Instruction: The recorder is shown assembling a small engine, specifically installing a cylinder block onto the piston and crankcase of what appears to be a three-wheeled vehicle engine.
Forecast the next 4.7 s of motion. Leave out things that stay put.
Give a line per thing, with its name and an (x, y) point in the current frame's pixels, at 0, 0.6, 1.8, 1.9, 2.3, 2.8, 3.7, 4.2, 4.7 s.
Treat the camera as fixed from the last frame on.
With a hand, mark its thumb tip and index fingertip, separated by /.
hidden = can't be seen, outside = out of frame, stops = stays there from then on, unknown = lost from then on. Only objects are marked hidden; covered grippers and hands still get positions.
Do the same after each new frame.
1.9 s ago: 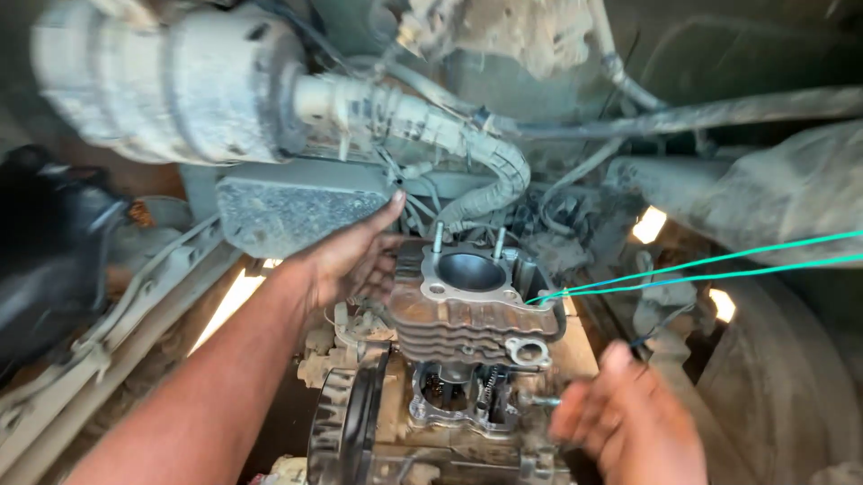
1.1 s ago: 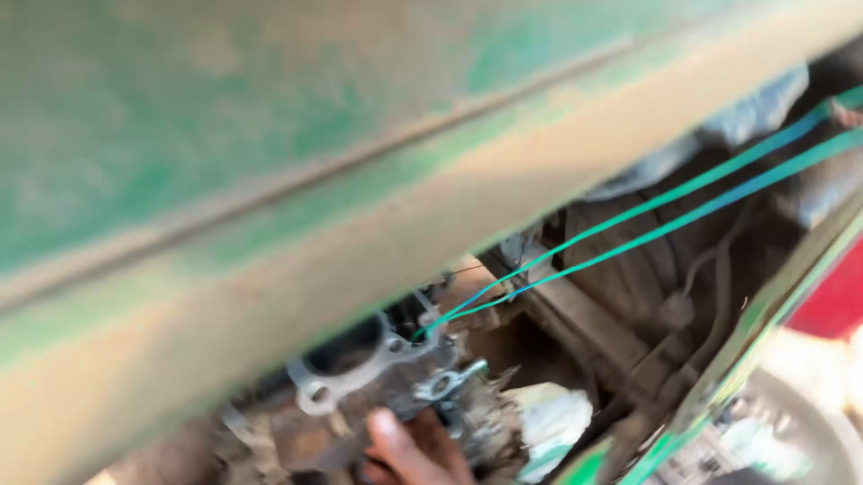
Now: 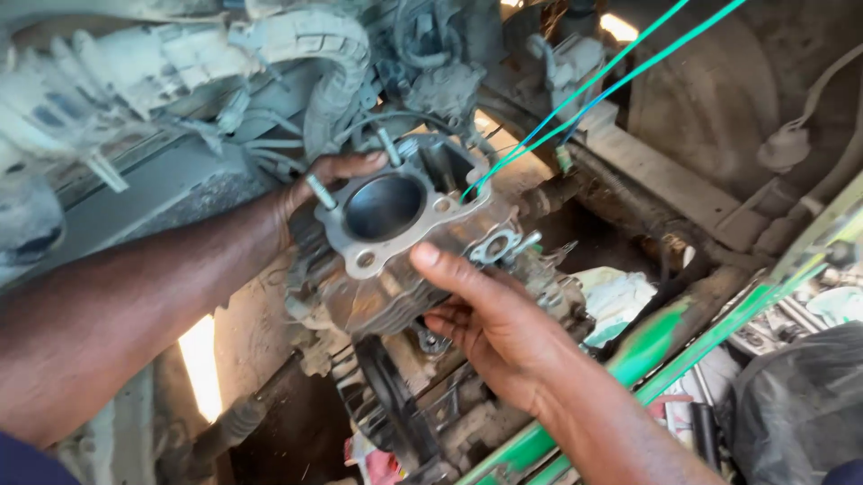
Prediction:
finned metal cylinder block: (402, 242) (413, 240) (402, 251) (396, 250) (397, 247) (391, 264) (405, 254) (405, 230) (385, 230)
left hand: (386, 156)/(411, 180) (390, 164)/(414, 191) (371, 137)/(404, 171) (366, 135)/(399, 170) (366, 154)/(402, 191) (361, 178)/(394, 207) (338, 198)/(382, 218) (345, 289)/(378, 247) (434, 302)/(395, 245)
right hand: (436, 253)/(416, 260) (444, 267)/(435, 257) (438, 274)/(444, 269) (465, 271)/(481, 290) (506, 235)/(466, 275) (507, 243)/(498, 279) (520, 239)/(493, 268) (492, 224)/(463, 246) (462, 261)/(511, 259)

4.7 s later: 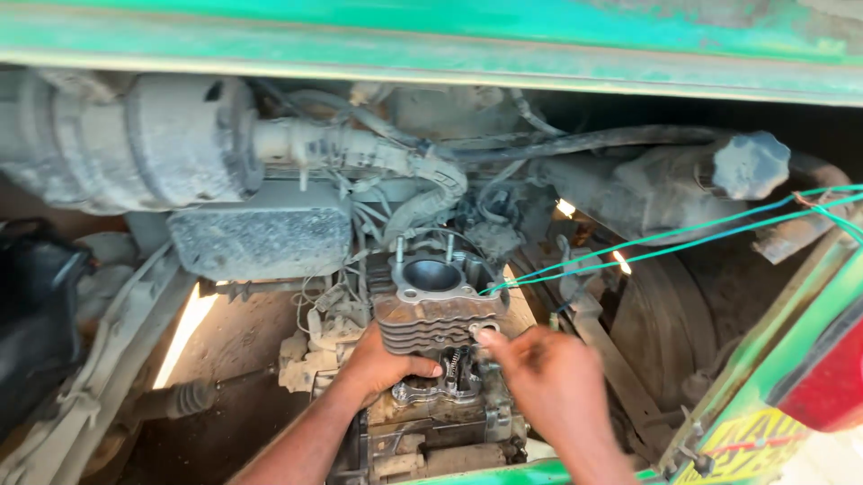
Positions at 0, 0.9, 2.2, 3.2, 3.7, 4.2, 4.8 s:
finned metal cylinder block: (431, 304) (431, 312) (409, 325) (413, 321) (445, 321) (440, 303) (435, 322)
green cord: (674, 240) (674, 240) (674, 240) (674, 240) (674, 240) (762, 216) (692, 283)
metal timing chain: (454, 368) hidden hidden hidden hidden (491, 263) hidden
left hand: (438, 370)/(430, 318) (428, 355)/(426, 340) (442, 367)/(430, 340) (442, 363)/(435, 345) (420, 357)/(420, 339) (395, 355)/(406, 342) (346, 315)/(392, 328)
right hand: (485, 339)/(507, 361) (469, 378)/(409, 281) (435, 383)/(381, 276) (440, 387)/(376, 284) (454, 348)/(437, 262) (547, 226)/(530, 220) (483, 282)/(434, 246)

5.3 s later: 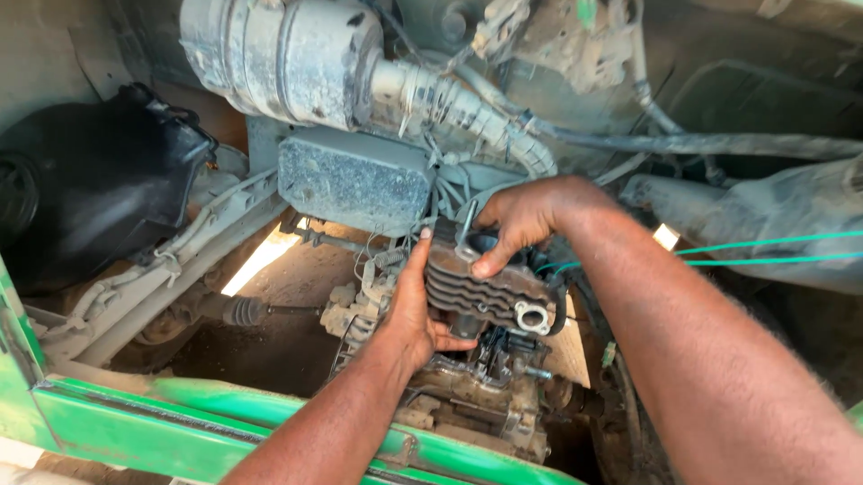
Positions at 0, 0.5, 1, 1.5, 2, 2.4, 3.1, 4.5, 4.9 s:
green cord: (755, 252) (755, 252) (755, 252) (755, 252) (755, 252) (755, 252) (744, 232) (754, 254) (724, 269)
finned engine flywheel: (373, 360) (373, 360) (373, 360) (373, 360) (373, 360) (373, 360) (374, 341) (357, 344) (339, 348)
left hand: (424, 234)/(465, 269) (429, 236)/(470, 271) (434, 231)/(476, 272) (441, 237)/(479, 272) (442, 230)/(483, 268) (423, 257)/(420, 276) (378, 352)/(384, 326) (377, 353)/(386, 327) (367, 342)/(384, 320)
right hand: (480, 287)/(477, 248) (478, 291)/(475, 254) (496, 303)/(479, 253) (501, 306)/(478, 255) (524, 261)/(517, 210) (591, 349)/(586, 337) (567, 243)/(568, 256) (554, 260)/(554, 255) (563, 300)/(603, 317)

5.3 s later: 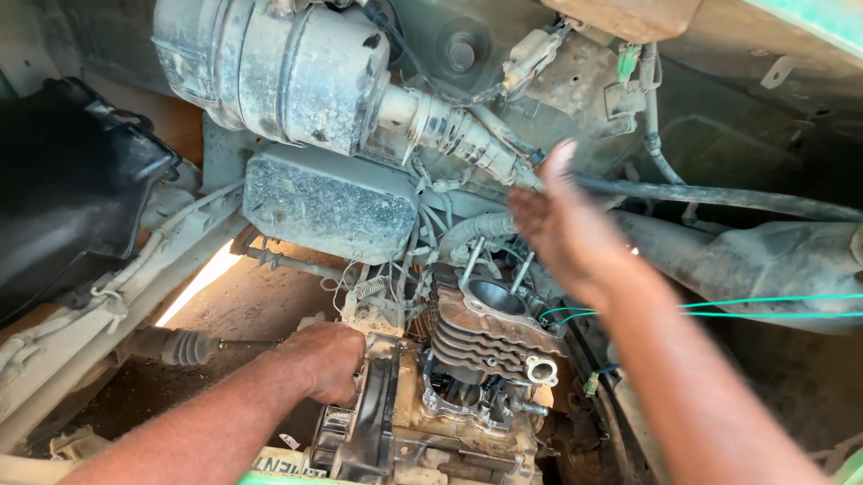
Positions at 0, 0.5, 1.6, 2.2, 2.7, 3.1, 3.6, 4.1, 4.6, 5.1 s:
finned metal cylinder block: (491, 329) (485, 325) (493, 327) (540, 336) (519, 349) (510, 357) (500, 361) (490, 336) (493, 342) (457, 388)
finned engine flywheel: (334, 424) (334, 430) (343, 421) (355, 432) hidden hidden hidden (324, 428) (299, 427) (291, 450)
left hand: (336, 391)/(333, 381) (344, 401)/(340, 380) (352, 397)/(343, 379) (371, 380)/(369, 359) (421, 310)/(450, 272) (425, 304)/(447, 265) (412, 320)/(451, 280) (331, 457)/(341, 375) (317, 455)/(325, 398) (302, 466)/(324, 410)
right hand: (571, 152)/(553, 174) (467, 200)/(478, 226) (466, 207)/(455, 233) (504, 272)/(529, 254) (495, 289)/(520, 297) (473, 297)/(486, 298) (447, 307)/(471, 303) (511, 372)/(475, 290) (507, 377)/(471, 292) (453, 408)/(429, 346)

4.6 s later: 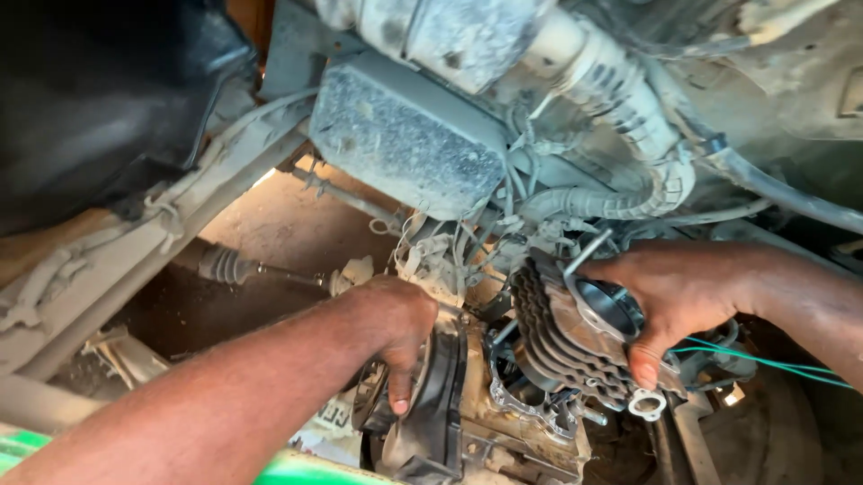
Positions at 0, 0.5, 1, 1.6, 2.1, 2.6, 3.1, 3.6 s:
finned metal cylinder block: (593, 334) (543, 376) (553, 375) (552, 369) (557, 356) stops
finned engine flywheel: (380, 388) (380, 413) (377, 402) (400, 385) (410, 364) (419, 371) (414, 368) (417, 375)
left hand: (391, 416)/(394, 349) (376, 426)/(392, 361) (385, 425)/(388, 356) (413, 402)/(426, 318) (417, 393)/(429, 314) (408, 401)/(430, 328) (423, 391)/(418, 335) (421, 392)/(421, 332)
right hand: (638, 398)/(582, 273) (576, 423)/(529, 327) (592, 443)/(531, 324) (646, 446)/(559, 314) (648, 435)/(561, 316) (647, 432)/(567, 316) stops

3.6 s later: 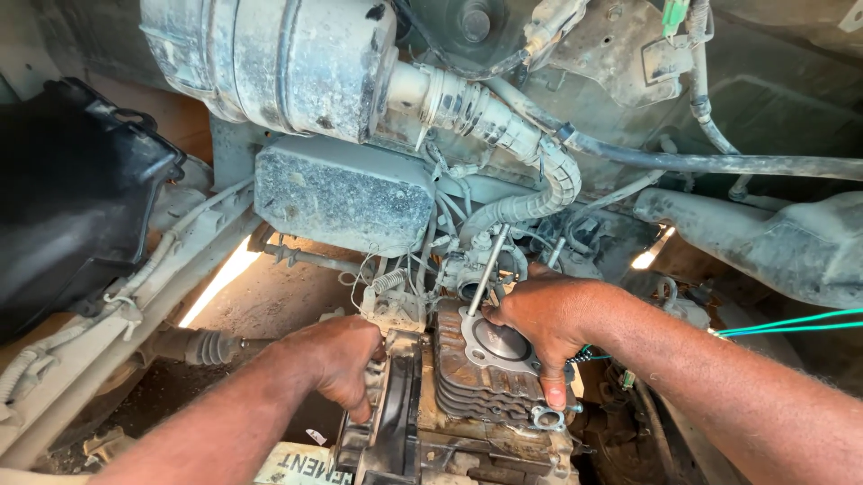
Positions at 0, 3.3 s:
finned metal cylinder block: (496, 364) (528, 415)
finned engine flywheel: (361, 411) (380, 404)
right hand: (571, 409)/(493, 321) (491, 319)/(531, 294)

